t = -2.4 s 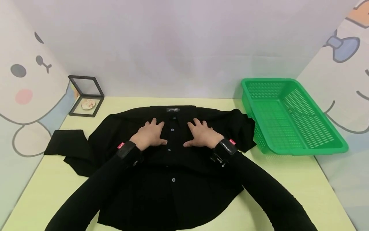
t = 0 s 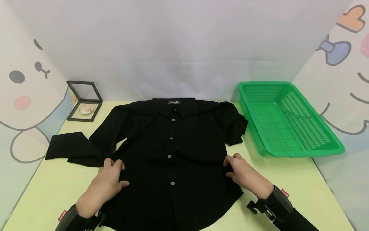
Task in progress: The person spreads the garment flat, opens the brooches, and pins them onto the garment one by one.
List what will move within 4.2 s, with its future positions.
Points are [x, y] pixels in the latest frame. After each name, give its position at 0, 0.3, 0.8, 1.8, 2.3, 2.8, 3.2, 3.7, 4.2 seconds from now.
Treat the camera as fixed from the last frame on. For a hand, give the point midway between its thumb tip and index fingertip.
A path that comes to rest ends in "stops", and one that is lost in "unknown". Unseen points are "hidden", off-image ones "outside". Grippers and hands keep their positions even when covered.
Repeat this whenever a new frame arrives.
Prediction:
black button-up shirt: [171, 159] [172, 161] [172, 163] [172, 163] [172, 163] [172, 163] [171, 163] [172, 164] [177, 167]
left hand: [130, 175] [129, 179] [138, 179] unknown
right hand: [227, 171] [230, 174] [228, 183] [214, 169] [213, 167] [214, 166] [214, 167] [214, 167] [223, 174]

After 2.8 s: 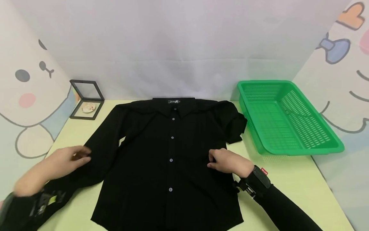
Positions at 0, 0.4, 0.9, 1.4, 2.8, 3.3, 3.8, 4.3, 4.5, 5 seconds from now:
black button-up shirt: [171, 161] [171, 161] [171, 161] [176, 165] [177, 166] [176, 166] [176, 166] [177, 165] [176, 165] [174, 161]
left hand: [96, 156] [111, 137] [129, 138] [136, 153] [127, 121] [146, 133] [145, 125] [151, 121] [151, 119] [155, 125]
right hand: [212, 164] [212, 165] [213, 165] [222, 172] [222, 172] [222, 172] [221, 171] [221, 171] [220, 170] [231, 136]

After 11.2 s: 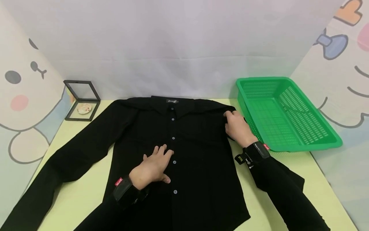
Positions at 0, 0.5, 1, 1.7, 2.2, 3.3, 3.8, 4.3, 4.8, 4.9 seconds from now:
left hand: [175, 166] [174, 166] [174, 166] [168, 171] [165, 173] unknown
right hand: [230, 117] [230, 113] [210, 122] [230, 129] [229, 127] [207, 126] [224, 129] [249, 151] [257, 161] [255, 159]

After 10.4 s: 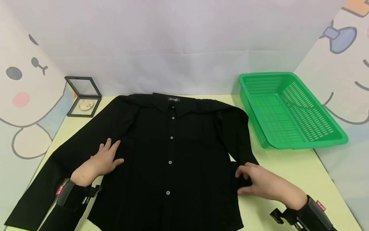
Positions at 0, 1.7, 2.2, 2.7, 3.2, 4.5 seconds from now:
black button-up shirt: [170, 162] [170, 162] [170, 163] [170, 162] [170, 162] [174, 155]
right hand: [239, 183] [268, 177] [260, 162] [302, 166] unknown

